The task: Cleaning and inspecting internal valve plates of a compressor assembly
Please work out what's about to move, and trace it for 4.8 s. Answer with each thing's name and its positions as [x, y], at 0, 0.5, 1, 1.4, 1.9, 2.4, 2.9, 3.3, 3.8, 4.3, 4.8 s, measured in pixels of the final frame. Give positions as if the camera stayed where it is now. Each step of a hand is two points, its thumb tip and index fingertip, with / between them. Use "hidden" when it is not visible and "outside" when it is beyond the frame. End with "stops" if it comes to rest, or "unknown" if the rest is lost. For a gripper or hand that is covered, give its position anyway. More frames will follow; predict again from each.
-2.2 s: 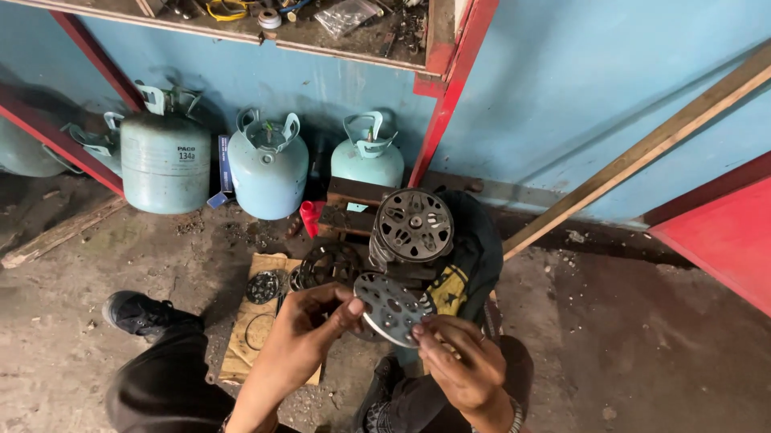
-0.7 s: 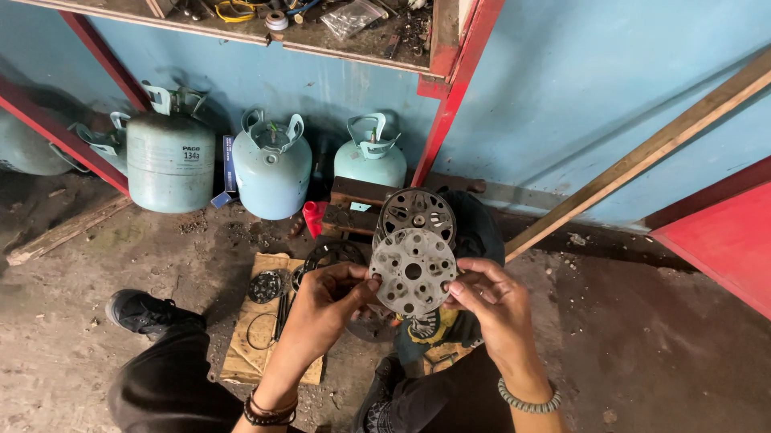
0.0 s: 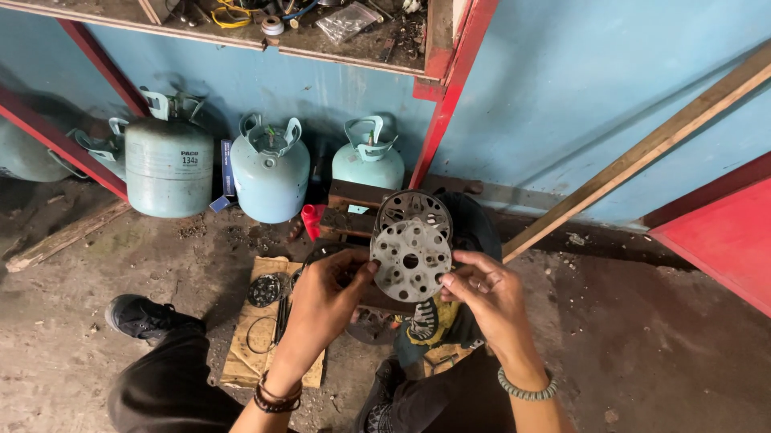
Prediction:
silver perforated valve plate: [411, 261] [415, 241] [412, 220] [415, 221] [408, 222] [408, 229] [412, 230] [415, 228] stops
left hand: [372, 272]/[375, 265] [381, 252]/[378, 245] [377, 230]/[374, 223] [381, 231]/[378, 221] [378, 229]/[373, 218] [376, 235]/[374, 221] [381, 235]/[379, 220] [383, 235]/[379, 219] [387, 233]/[384, 219] [389, 234]/[386, 220] [389, 234]/[381, 210]
right hand: [445, 283]/[449, 252] [451, 256]/[455, 235] [445, 229]/[449, 216] [449, 230]/[452, 218] [441, 230]/[444, 214] [439, 238]/[442, 217] [442, 239]/[447, 218] [448, 237]/[450, 215] [456, 231]/[453, 213] [457, 230]/[452, 213] [459, 233]/[460, 205]

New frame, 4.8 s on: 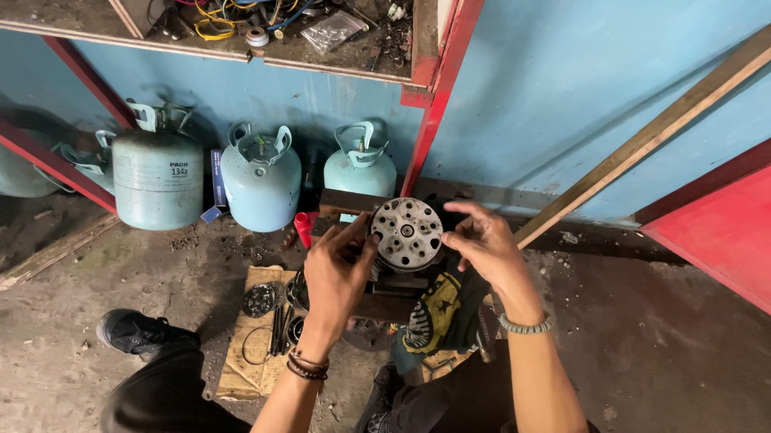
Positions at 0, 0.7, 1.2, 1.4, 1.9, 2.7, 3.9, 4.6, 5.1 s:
silver perforated valve plate: [407, 232] [403, 232] [406, 236] [403, 236] [404, 236] [406, 233] [304, 227] [341, 256] [350, 323]
left hand: [377, 240]/[368, 216] [374, 242]/[382, 215] [377, 246]/[383, 216] [372, 247]/[370, 216] [384, 259]/[371, 226] [371, 241]/[373, 219] [267, 245]/[257, 229] [302, 281]/[296, 256] [334, 332]/[340, 322]
right hand: [446, 236]/[446, 208] [441, 239]/[433, 211] [436, 248]/[433, 213] [433, 248]/[439, 221] [418, 268]/[443, 230] [430, 226]/[435, 215] [373, 261]/[383, 222] [387, 267]/[397, 241] [383, 333]/[392, 333]

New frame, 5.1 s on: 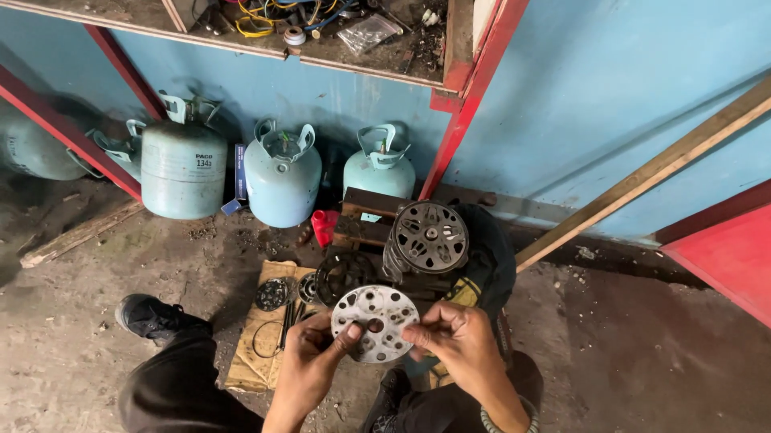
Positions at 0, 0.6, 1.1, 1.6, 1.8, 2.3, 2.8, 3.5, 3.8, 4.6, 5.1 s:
silver perforated valve plate: [375, 325] [331, 325] [334, 324] [326, 299] [328, 276] [350, 273] [354, 272] [341, 272] stops
dark rag with yellow print: [481, 274] [481, 274] [481, 274] [481, 274] [481, 274] [477, 297] [489, 289] [475, 303] [477, 309] [488, 324] [484, 313]
left hand: [359, 333]/[365, 324] [316, 335]/[321, 327] [321, 333]/[328, 327] [311, 308]/[316, 303] [315, 284]/[317, 278] [343, 267]/[335, 259] [345, 267]/[329, 255] [458, 292]/[460, 272] [453, 285]/[460, 265] [454, 276]/[440, 227] [448, 276]/[401, 207]
right hand: [407, 338]/[416, 338] [387, 273]/[390, 218] [403, 283]/[390, 256] [473, 277]/[487, 259] [473, 273]/[488, 249] [492, 236]/[504, 234] [524, 242]/[535, 250] [490, 252]/[491, 248] [488, 259]/[489, 257] [470, 271]/[470, 260] [467, 255]/[470, 250]

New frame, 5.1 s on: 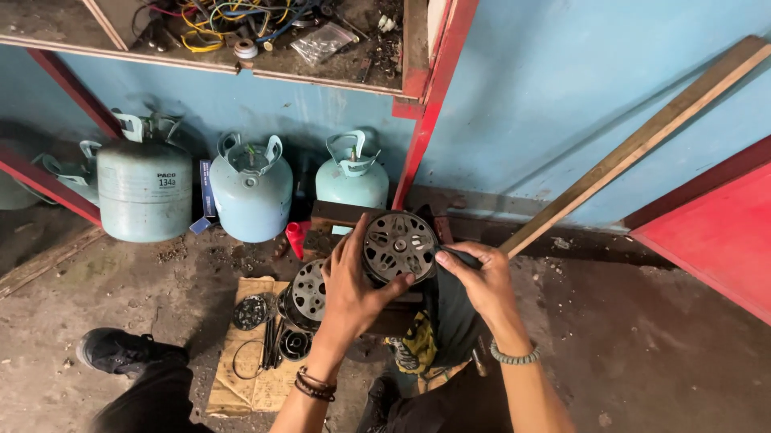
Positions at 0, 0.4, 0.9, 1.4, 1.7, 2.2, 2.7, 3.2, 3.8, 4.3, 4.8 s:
dark rag with yellow print: [446, 319] [417, 298] [395, 299] [389, 308] [386, 311] [397, 311] [368, 304] [378, 315] [390, 338] [370, 351] [350, 361]
left hand: [415, 281]/[365, 215] [416, 281]/[374, 217] [416, 278]/[374, 215] [415, 277]/[376, 209] [417, 276]/[375, 206] [416, 282]/[390, 210] [414, 283]/[390, 211] [414, 277]/[388, 206] [413, 273]/[384, 202] [366, 231]/[383, 201] [358, 239]/[385, 204]
right hand: [435, 258]/[439, 253] [431, 235]/[433, 231] [429, 227]/[427, 219] [435, 226]/[432, 220] [436, 233]/[432, 226] [421, 216]/[417, 207] [415, 218]/[404, 216] [448, 253]/[441, 248] [439, 270]/[431, 259] [419, 282]/[413, 269] [399, 278]/[394, 272]

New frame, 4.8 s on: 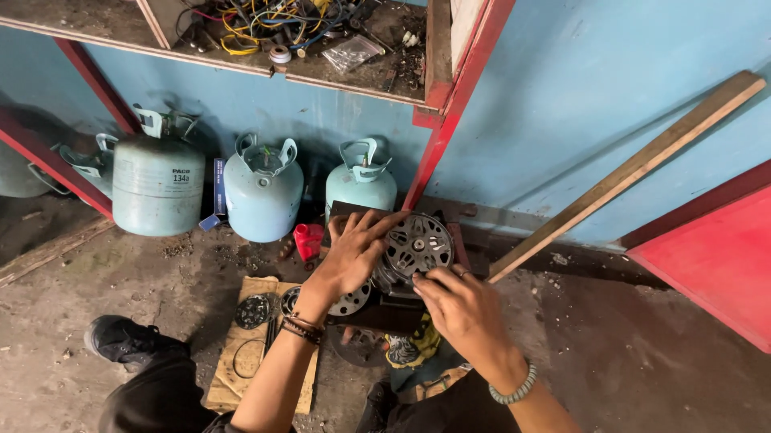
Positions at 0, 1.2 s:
left hand: [380, 245]/[407, 212] [393, 258]/[404, 212]
right hand: [420, 285]/[415, 279] [422, 265]/[421, 253]

